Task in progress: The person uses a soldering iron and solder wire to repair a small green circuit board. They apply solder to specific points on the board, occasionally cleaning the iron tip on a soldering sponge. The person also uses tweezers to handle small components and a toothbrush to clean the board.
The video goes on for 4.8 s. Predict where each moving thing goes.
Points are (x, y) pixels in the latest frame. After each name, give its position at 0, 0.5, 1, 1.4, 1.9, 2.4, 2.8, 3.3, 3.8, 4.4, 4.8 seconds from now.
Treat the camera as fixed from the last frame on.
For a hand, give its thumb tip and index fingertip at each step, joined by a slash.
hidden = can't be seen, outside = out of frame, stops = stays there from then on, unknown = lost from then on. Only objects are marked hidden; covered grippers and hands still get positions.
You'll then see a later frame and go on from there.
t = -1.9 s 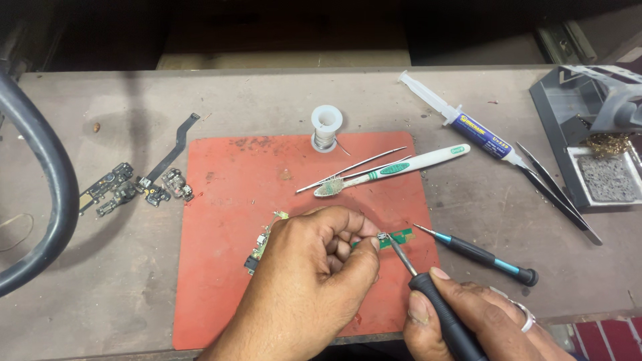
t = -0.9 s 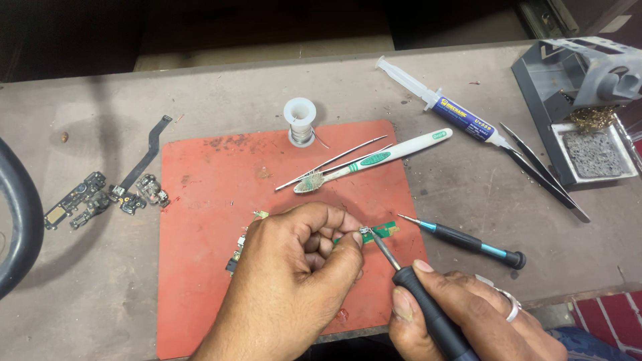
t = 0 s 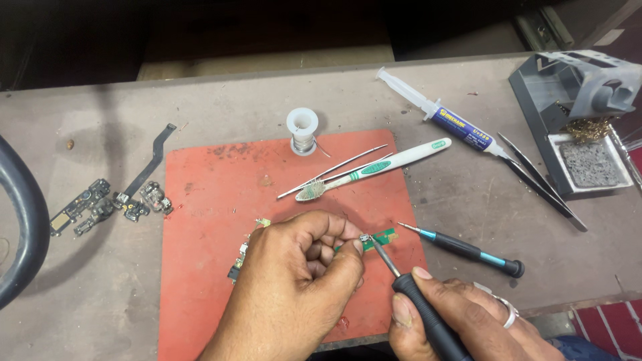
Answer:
soldering iron with black and blue handle: (427, 315) (427, 315) (426, 315) (425, 317) (427, 317) (488, 289) (482, 270) (489, 266) (485, 266) (481, 268) (479, 267)
small green circuit board: (369, 241) (369, 240) (370, 241) (369, 244) (369, 242) (374, 246) (390, 251) (386, 256) (382, 255) (389, 253) (387, 253)
left hand: (354, 252)/(354, 249) (352, 253)/(355, 247) (353, 254)/(355, 249) (353, 255)/(355, 250) (352, 253)/(355, 247) (358, 254)/(359, 244) (366, 263)/(377, 247) (369, 273)/(375, 246) (368, 271)/(370, 241) (375, 269)/(377, 251) (373, 267)/(377, 250)
right hand: (399, 292)/(426, 274) (401, 294)/(425, 271) (401, 298)/(423, 271) (403, 299)/(421, 275) (402, 294)/(425, 274) (448, 267)/(465, 232) (419, 256)/(437, 214) (422, 253)/(444, 207) (418, 254)/(441, 207) (414, 255)/(438, 208) (411, 257)/(436, 210)

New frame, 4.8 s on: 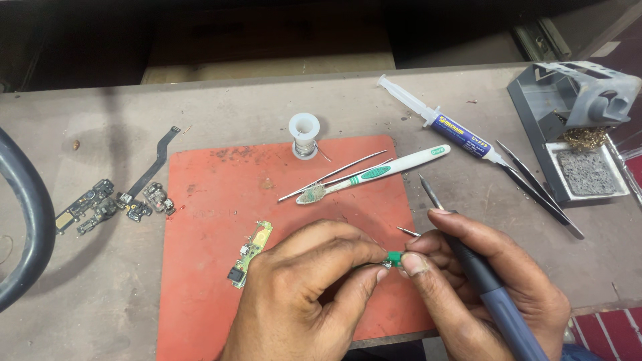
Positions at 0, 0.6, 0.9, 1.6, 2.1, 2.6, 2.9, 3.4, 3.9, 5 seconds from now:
soldering iron with black and blue handle: (480, 275) (439, 291) (435, 299) (432, 313) (448, 292) (424, 263) (417, 258) (420, 258) (420, 266) (456, 309)
small green circuit board: (390, 260) (381, 262) (373, 268) (368, 270) (367, 259) (355, 247) (359, 246) stops
left hand: (376, 274)/(380, 257) (353, 275)/(364, 262) (354, 280)/(356, 259) (350, 258)/(349, 236) (364, 296)/(354, 267) (345, 258)/(341, 230) (341, 256)/(349, 233) (339, 261)/(351, 242) (343, 258)/(350, 239) (340, 259)/(348, 245)
right hand: (413, 263)/(438, 217) (396, 266)/(403, 239) (393, 282)/(398, 250) (387, 295)/(392, 267) (406, 267)/(414, 237) (385, 253)/(388, 218) (387, 248)/(381, 212) (384, 244)/(383, 212) (385, 248)/(384, 218) (424, 292)/(435, 257)

